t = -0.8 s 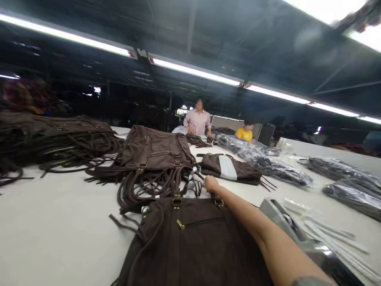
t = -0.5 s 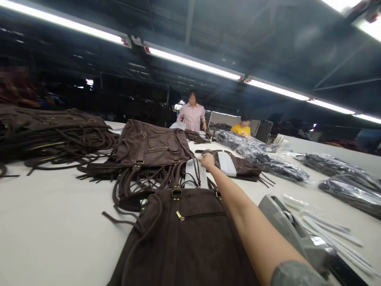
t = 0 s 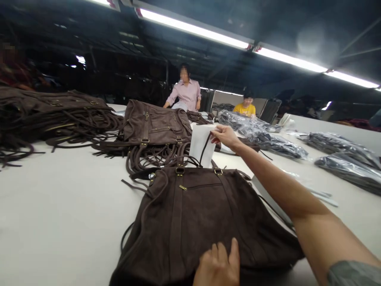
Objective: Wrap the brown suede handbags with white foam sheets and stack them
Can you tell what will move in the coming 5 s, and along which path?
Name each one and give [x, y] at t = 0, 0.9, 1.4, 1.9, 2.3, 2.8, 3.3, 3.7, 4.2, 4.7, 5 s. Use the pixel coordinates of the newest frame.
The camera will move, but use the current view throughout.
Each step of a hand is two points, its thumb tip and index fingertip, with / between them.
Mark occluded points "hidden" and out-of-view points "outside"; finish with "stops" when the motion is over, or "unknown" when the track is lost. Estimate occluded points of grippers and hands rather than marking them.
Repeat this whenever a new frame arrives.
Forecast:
white foam sheet: [202, 145] [209, 192] [210, 198] [215, 221] [211, 230] [208, 231] [211, 227] [215, 225] [212, 225] stops
left hand: [225, 257]/[234, 240] [216, 229]/[217, 213] [209, 226]/[216, 218] [214, 231]/[208, 233] [202, 213]/[206, 227] [202, 208]/[196, 210] [210, 204]/[203, 205] [215, 195]/[207, 196] [209, 192]/[202, 199] [200, 191]/[194, 197] [202, 191]/[195, 189]
right hand: [210, 134]/[211, 137] [215, 221]/[217, 225] outside [218, 222]/[223, 231] [213, 223]/[218, 230] [218, 205]/[222, 212] [221, 206]/[226, 214] [227, 208]/[232, 222] [225, 225]/[231, 234] [231, 232]/[236, 241] [230, 233]/[236, 244]

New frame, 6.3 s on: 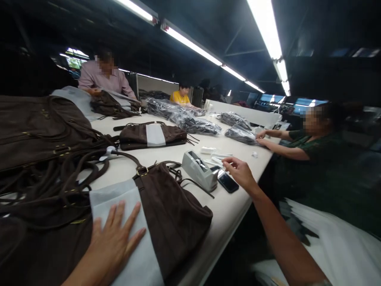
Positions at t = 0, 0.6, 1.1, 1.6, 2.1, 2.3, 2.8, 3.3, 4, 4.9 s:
white foam sheet: [128, 234] [124, 231] [124, 230] [127, 256] [132, 259] [133, 256] [133, 256] [131, 258] [124, 256] [127, 247]
piece of clear tape: [218, 161] [207, 163] [221, 178] [191, 176] [127, 197] [129, 197] [132, 195] [125, 198] [131, 197] [131, 197]
right hand: [221, 165]/[220, 165] [208, 167]/[210, 170] [220, 179]/[223, 185] [191, 185]/[192, 185] [118, 193]/[123, 194] [123, 194]/[125, 197] [120, 200]/[133, 188] [128, 205]/[121, 201] [162, 159]/[161, 151] [214, 164]/[216, 168]

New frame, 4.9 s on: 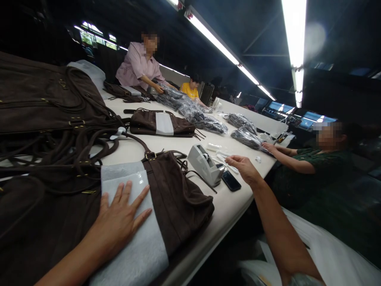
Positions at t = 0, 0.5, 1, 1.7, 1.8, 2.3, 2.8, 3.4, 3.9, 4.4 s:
white foam sheet: [132, 222] [131, 227] [135, 233] [137, 232] [138, 232] [136, 236] [134, 226] [132, 223] [130, 226] [136, 233]
piece of clear tape: [221, 156] [223, 179] [131, 176] [125, 181] [123, 181] [127, 189] [129, 181] [129, 181] [129, 181] hidden
piece of clear tape: hidden hidden hidden hidden hidden hidden [211, 159] [219, 157] [222, 173] [158, 173]
left hand: [144, 209]/[146, 187] [145, 209]/[146, 188] [151, 211]/[147, 188] [149, 212]/[145, 190] [149, 213]/[145, 190] [145, 214]/[145, 198] [142, 210]/[147, 195] [143, 211]/[146, 194] [143, 209]/[147, 194] [145, 215]/[146, 197]
right hand: [224, 160]/[225, 164] [226, 182]/[228, 189] [127, 171]/[129, 174] [118, 180]/[126, 174] [116, 181]/[126, 176] [123, 194]/[138, 186] [211, 159]/[215, 166] [221, 159]/[224, 163] [223, 174]/[224, 180] [161, 176]/[165, 176]

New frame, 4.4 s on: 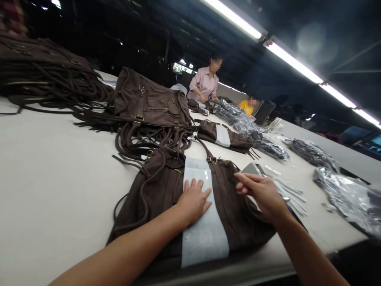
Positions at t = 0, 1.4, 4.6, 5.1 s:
brown suede handbag: [193, 208] [193, 208] [197, 217] [192, 209]
white foam sheet: [202, 213] [203, 216] [209, 208] [209, 208]
piece of clear tape: [234, 174] [199, 176] hidden hidden
left hand: [212, 203]/[211, 190] [212, 209]/[211, 198] [160, 171]/[155, 169] [153, 167]/[151, 168]
right hand: [239, 177]/[237, 179] [206, 178]/[211, 181] unknown

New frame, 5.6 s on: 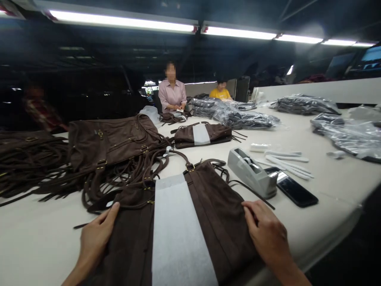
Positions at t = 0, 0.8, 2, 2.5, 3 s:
brown suede handbag: [182, 230] [179, 224] [183, 239] [187, 234] [177, 240]
left hand: [118, 204]/[116, 210] [115, 204]/[121, 209] outside/[75, 277] outside outside
right hand: [247, 207]/[242, 204] [245, 208]/[243, 205] [254, 210]/[252, 207] [256, 209]/[254, 204] [244, 207]/[250, 213]

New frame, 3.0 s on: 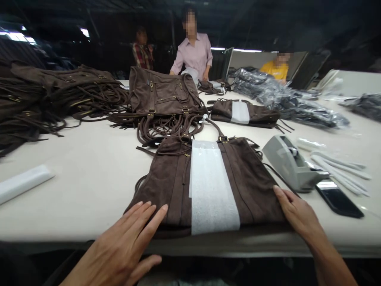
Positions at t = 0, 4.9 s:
brown suede handbag: [210, 184] [238, 43]
white foam sheet: [212, 187] [250, 62]
right hand: [274, 187]/[274, 195] [350, 37]/[335, 40]

